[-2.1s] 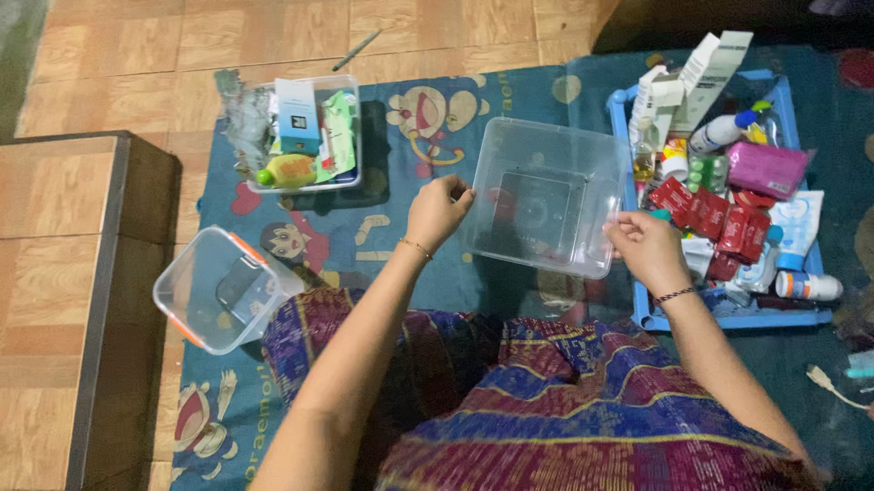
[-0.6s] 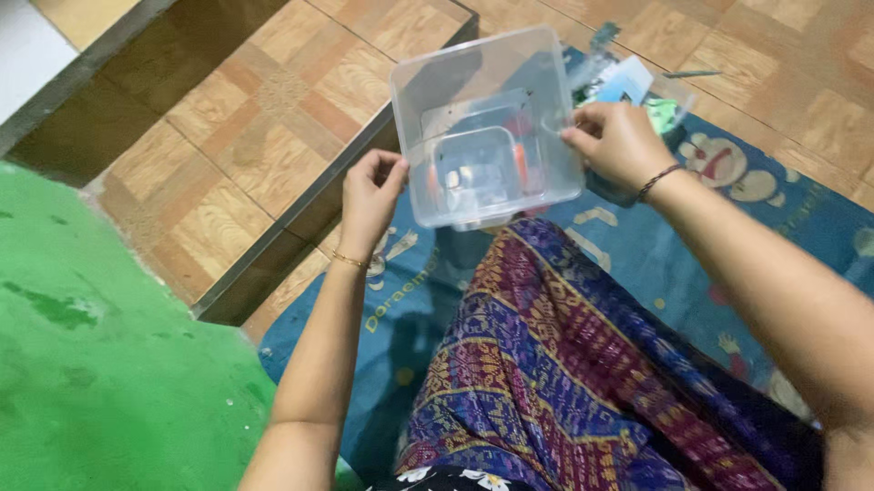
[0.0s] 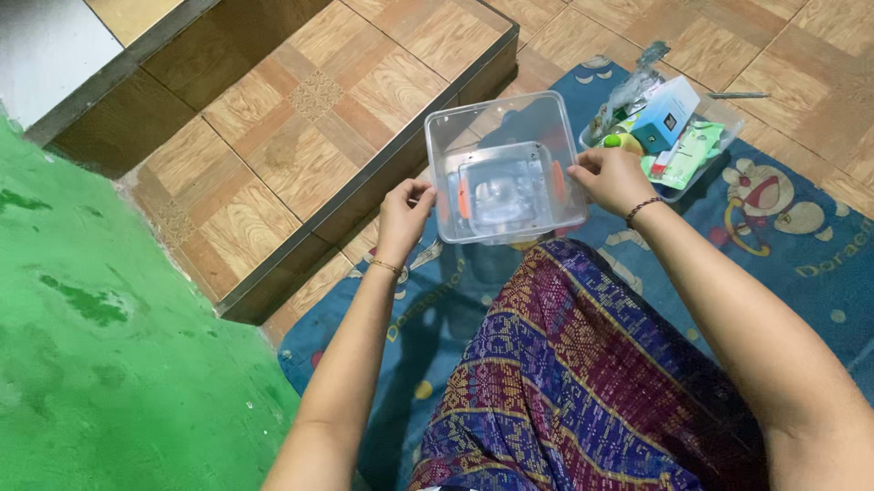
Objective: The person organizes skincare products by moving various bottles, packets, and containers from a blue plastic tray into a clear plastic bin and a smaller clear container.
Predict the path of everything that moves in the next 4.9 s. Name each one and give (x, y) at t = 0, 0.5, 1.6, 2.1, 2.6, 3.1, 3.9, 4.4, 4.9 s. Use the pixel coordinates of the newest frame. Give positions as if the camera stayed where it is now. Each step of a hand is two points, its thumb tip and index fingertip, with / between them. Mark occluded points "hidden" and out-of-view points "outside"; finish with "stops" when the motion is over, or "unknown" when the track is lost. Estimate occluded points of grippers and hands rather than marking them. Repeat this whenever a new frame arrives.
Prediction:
large empty clear plastic bin: (504, 172) (504, 172) (463, 209) stops
small clear container of toiletries: (662, 136) (662, 136) (662, 136) (662, 136) (662, 136) (679, 166) (705, 182) (822, 236) outside
left hand: (432, 190)/(431, 193) (436, 193)/(435, 193) (683, 117)/(672, 107) (611, 116)/(607, 110) (583, 123)/(577, 121) (595, 143)/(589, 150) (613, 149)/(609, 159) (684, 184)/(687, 189) (748, 322)/(743, 319)
right hand: (572, 171)/(578, 168) (570, 171)/(579, 164) (760, 163)/(749, 166) (732, 207)/(723, 210) (716, 212)/(711, 210) (711, 205)/(709, 206) (745, 220)/(744, 224) outside outside

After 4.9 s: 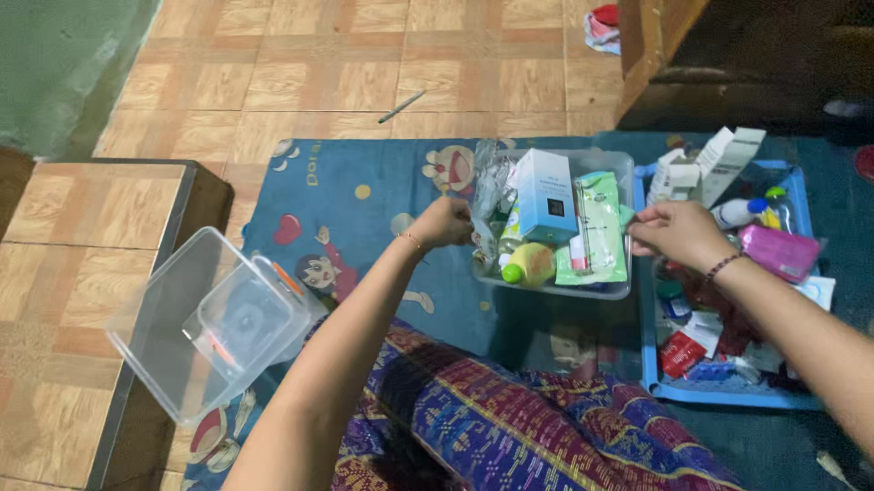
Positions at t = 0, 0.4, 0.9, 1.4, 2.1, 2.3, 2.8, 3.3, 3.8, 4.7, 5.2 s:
small clear container of toiletries: (554, 222) (575, 261) (572, 267) (580, 263) (572, 257) stops
blue and white carton: (546, 195) (546, 195) (546, 195) (546, 195) (579, 234) (574, 230) (604, 239) (605, 257) (610, 227) (739, 203) (735, 167)
left hand: (472, 231)/(470, 230) (499, 260)/(498, 255) (506, 266)/(505, 260) (518, 262)/(516, 258) (544, 253)/(548, 230) (560, 247)/(565, 226) (560, 245)/(542, 225) (562, 258)/(566, 261) (572, 252)/(577, 246) (673, 235)/(666, 210) (695, 205)/(689, 186)
right hand: (636, 232)/(637, 229) (640, 277)/(638, 274) (634, 285)/(634, 281) (645, 284)/(650, 279) (566, 261)/(606, 229) (564, 259)/(596, 233) (608, 279)/(640, 246) (625, 294)/(647, 247) (637, 273)/(636, 266) (735, 232)/(753, 220) (725, 192)/(758, 180)

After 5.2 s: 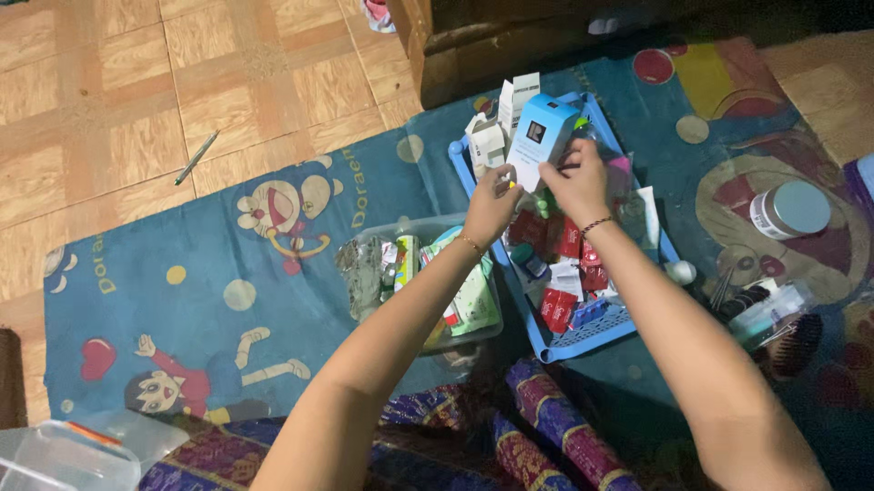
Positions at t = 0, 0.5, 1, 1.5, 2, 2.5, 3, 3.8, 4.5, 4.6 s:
blue and white carton: (539, 140) (533, 143) (530, 145) (516, 156) stops
yellow lotion bottle with green cap: (409, 352) (409, 352) (409, 352) (409, 352) (409, 352) (401, 345) (400, 332) (432, 316) (444, 290) (454, 278)
left hand: (521, 188)/(511, 168) (527, 191)/(519, 178) (525, 193)/(518, 174) (464, 224)/(466, 206) (340, 267)/(342, 256) (402, 320)/(402, 306) (397, 316)/(399, 300) (418, 315)/(421, 294) (450, 309)/(451, 296) (459, 299)/(457, 287)
right hand: (542, 166)/(565, 145) (534, 168)/(560, 149) (539, 170)/(565, 151) (543, 173)/(562, 157) (459, 241)/(461, 228) (425, 367)/(417, 324) (418, 338)/(409, 312) (465, 271)/(445, 256) (472, 283)/(462, 267) (478, 285)/(471, 268)

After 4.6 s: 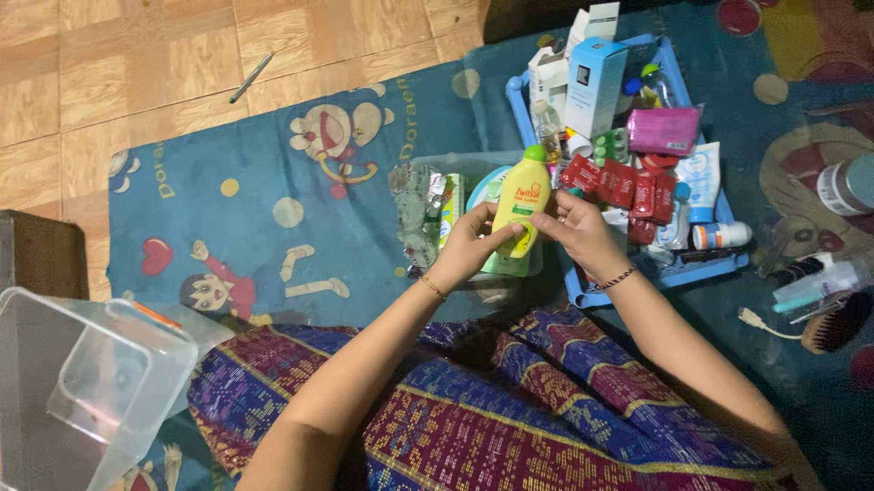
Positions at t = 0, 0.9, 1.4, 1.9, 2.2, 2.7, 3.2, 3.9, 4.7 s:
yellow lotion bottle with green cap: (520, 203) (582, 132) (572, 128) (567, 126) (568, 127) (578, 131) stops
clear bottle with yellow-green label and white cap: (451, 207) (451, 207) (451, 207) (451, 207) (451, 207) (451, 207) (451, 207) (451, 207) (469, 210)
left hand: (517, 229)/(514, 220) (555, 168)/(556, 150) (558, 163)/(560, 148) (558, 165)/(561, 149) (560, 166)/(561, 150) (532, 174)/(537, 159) (466, 207)/(471, 194) (456, 221)/(456, 209) (456, 221)/(458, 209)
right hand: (538, 217)/(531, 201) (575, 151)/(589, 143) (565, 147)/(585, 137) (567, 151)/(582, 137) (574, 150)/(591, 135) (596, 154)/(600, 138) (510, 211)/(510, 195) (480, 259)/(460, 249) (495, 258)/(485, 252)

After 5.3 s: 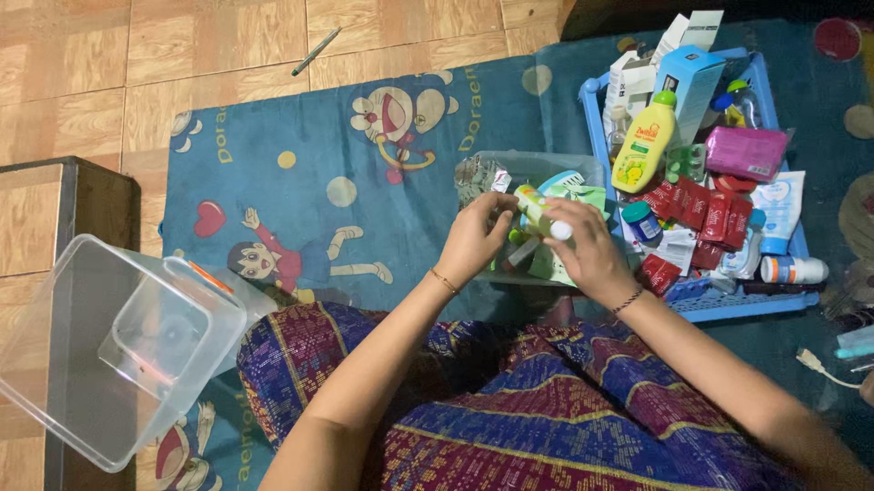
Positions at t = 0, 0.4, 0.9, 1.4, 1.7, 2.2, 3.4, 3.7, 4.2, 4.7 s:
clear bottle with yellow-green label and white cap: (539, 214) (564, 208) (582, 204) (637, 175) (716, 174) (778, 202) (749, 206) (748, 204) (754, 213) (760, 222)
left hand: (510, 213)/(512, 201) (552, 243)/(535, 199) (569, 250)/(563, 221) (628, 225)/(618, 201) (694, 227)/(686, 191) (747, 246)/(759, 213) (736, 252)/(740, 223) (734, 253)/(739, 227) (743, 248)/(749, 230) (592, 213)/(595, 196)
right hand: (546, 241)/(550, 210) (585, 197)/(596, 165) (618, 170)/(601, 161) (632, 202)/(642, 173) (705, 194)/(716, 167) (762, 208)/(781, 189) (737, 212)/(776, 198) (738, 214)/(772, 197) (767, 202)/(794, 180) (639, 222)/(639, 219)

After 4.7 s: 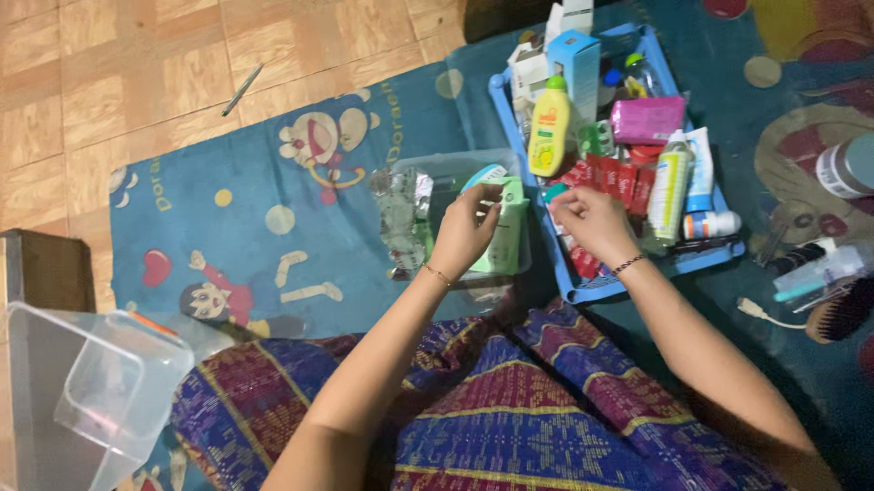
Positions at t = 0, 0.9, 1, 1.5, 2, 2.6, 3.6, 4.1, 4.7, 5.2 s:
green wet wipes packet: (503, 229) (502, 227) (502, 227) (502, 224) (539, 200) (580, 183) (693, 110) (656, 114) (653, 118) (654, 126)
slim red and white tube: (467, 233) (484, 224) (484, 224) (481, 218) hidden hidden (477, 240) (477, 240) (477, 240) hidden
left hand: (501, 208)/(502, 191) (474, 236)/(473, 218) (475, 235)/(471, 216) (475, 232)/(467, 213) (464, 229)/(461, 216) (483, 225)/(473, 207) (642, 174)/(639, 145) (627, 176)/(619, 150) (620, 184)/(615, 165) (544, 198)/(542, 181)
right hand: (554, 209)/(555, 206) (510, 239)/(523, 247) (509, 239)/(522, 246) (514, 238)/(524, 244) (554, 219)/(560, 226) (594, 205)/(596, 215) (708, 127)/(704, 139) (670, 131)/(673, 130) (668, 144)/(665, 141) (641, 154)/(635, 141)

